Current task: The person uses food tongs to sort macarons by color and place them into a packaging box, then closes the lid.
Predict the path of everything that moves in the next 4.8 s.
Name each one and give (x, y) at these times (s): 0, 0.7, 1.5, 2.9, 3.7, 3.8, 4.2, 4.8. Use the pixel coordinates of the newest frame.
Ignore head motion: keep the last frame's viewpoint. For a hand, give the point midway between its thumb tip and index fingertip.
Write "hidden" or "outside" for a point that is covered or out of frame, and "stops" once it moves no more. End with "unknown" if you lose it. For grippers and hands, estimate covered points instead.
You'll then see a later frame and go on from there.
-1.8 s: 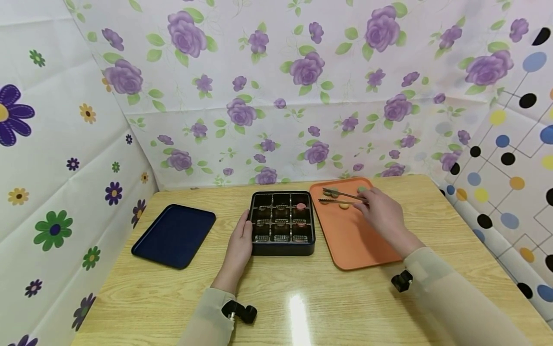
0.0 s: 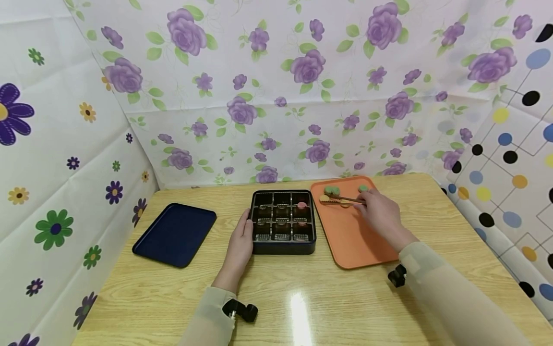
metal food tongs: (347, 200) (345, 198) (337, 192) (311, 194) (304, 198) (304, 198) (304, 197) (321, 195)
yellow macaron: (324, 198) (325, 194) (314, 189) (286, 193) (283, 197) (283, 197) (281, 206) (281, 206)
right hand: (350, 204) (352, 202) (344, 198) (316, 198) (311, 201) (311, 201) (311, 200) (324, 198)

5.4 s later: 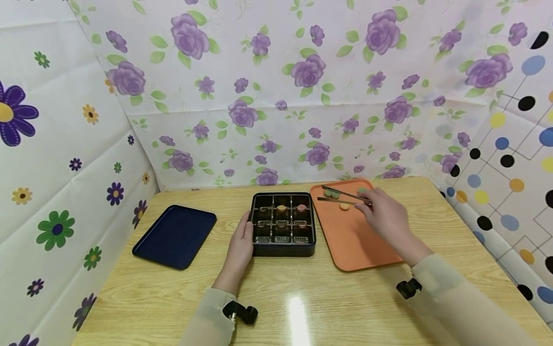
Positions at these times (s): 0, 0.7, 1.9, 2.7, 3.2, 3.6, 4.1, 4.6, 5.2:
metal food tongs: (345, 197) (361, 202) (364, 208) (364, 209) (363, 207) (358, 203) (342, 200) (321, 202) (306, 210)
yellow macaron: (344, 206) (344, 206) (344, 205) (344, 206) (343, 202) (337, 198) (320, 196) (297, 199) (283, 208)
right hand: (351, 201) (367, 208) (371, 214) (372, 214) (371, 211) (366, 208) (350, 205) (328, 206) (314, 211)

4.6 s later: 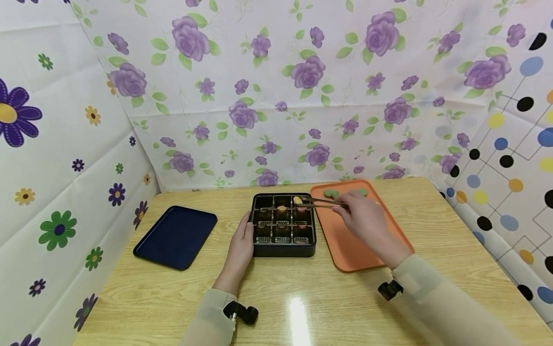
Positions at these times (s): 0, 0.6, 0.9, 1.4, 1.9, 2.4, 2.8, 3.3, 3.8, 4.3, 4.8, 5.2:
metal food tongs: (321, 203) (306, 210) (305, 212) (305, 212) (319, 208) (344, 203) (360, 202) (379, 205) (388, 206) (394, 209) stops
yellow macaron: (297, 200) (283, 208) (282, 210) (283, 220) stops
right hand: (328, 206) (314, 212) (313, 213) (313, 214) (326, 210) (352, 208) (368, 208) (386, 210) (394, 212) (400, 214) (403, 217) (402, 218)

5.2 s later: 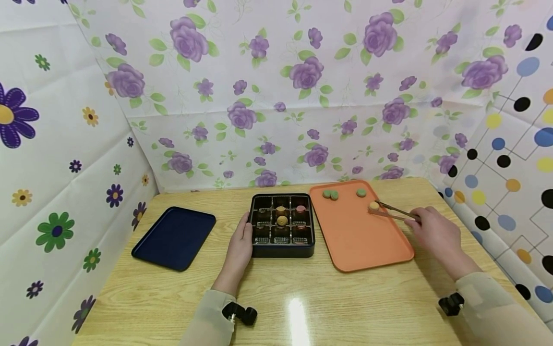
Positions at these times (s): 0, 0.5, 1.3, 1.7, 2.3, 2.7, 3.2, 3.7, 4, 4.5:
metal food tongs: (395, 211) (393, 213) (388, 209) (373, 206) (340, 210) (319, 219) (304, 228) (302, 232) (304, 228) (332, 213)
yellow macaron: (373, 206) (372, 207) (367, 202) (348, 200) (315, 205) (294, 216) (279, 228) (279, 233) (281, 241) (281, 241)
right hand: (400, 218) (399, 220) (394, 215) (378, 211) (347, 214) (327, 221) (313, 229) (312, 232) (314, 229) (339, 216)

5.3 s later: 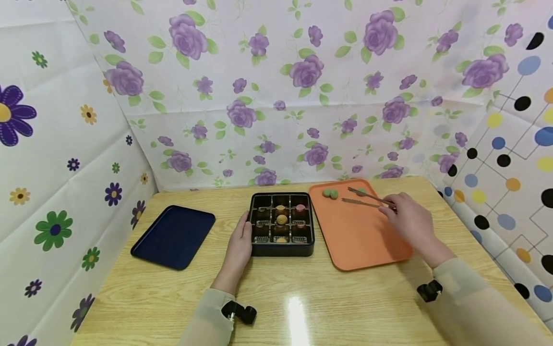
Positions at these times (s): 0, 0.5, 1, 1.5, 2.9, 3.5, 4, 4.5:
metal food tongs: (369, 200) (377, 196) (380, 194) (379, 195) (378, 197) (370, 195) (356, 195) (336, 200)
green macaron: (360, 191) (360, 191) (360, 191) (361, 190) (359, 191) (349, 189) (332, 190) (311, 196)
right hand: (375, 205) (383, 202) (384, 200) (383, 201) (382, 203) (375, 201) (361, 201) (343, 206)

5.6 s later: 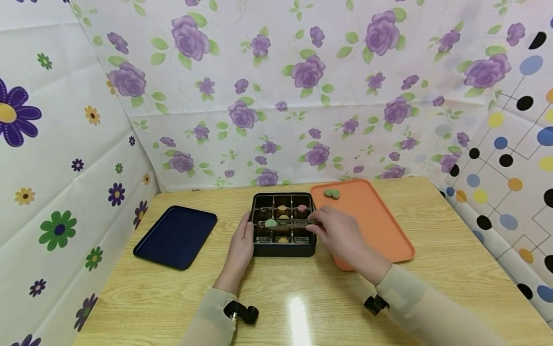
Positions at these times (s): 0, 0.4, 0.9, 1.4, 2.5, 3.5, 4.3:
metal food tongs: (296, 224) (290, 229) (289, 229) (307, 218) (353, 194) stops
green macaron: (270, 223) (265, 230) (263, 240) stops
right hand: (304, 224) (297, 229) (298, 228) (314, 219) (359, 199) stops

